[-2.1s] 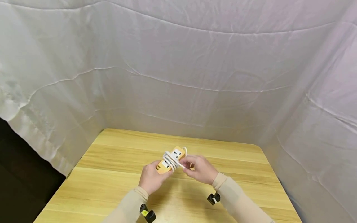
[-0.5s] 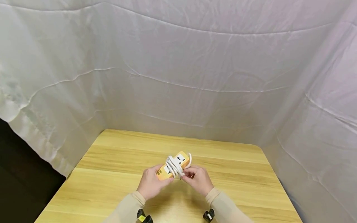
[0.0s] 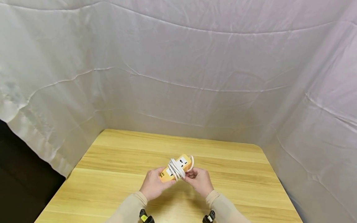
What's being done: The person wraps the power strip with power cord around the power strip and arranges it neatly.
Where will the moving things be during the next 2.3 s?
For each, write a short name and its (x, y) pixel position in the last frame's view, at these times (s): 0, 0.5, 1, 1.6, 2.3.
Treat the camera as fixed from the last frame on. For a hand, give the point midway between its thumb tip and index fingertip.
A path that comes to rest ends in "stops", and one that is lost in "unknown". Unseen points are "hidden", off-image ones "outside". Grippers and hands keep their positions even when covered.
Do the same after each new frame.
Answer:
orange power strip with white cord: (176, 169) (178, 176) (180, 183) (179, 191) hidden
left hand: (175, 176) (176, 181) (176, 185) (175, 192) unknown
right hand: (185, 177) (183, 181) (185, 182) (184, 189) unknown

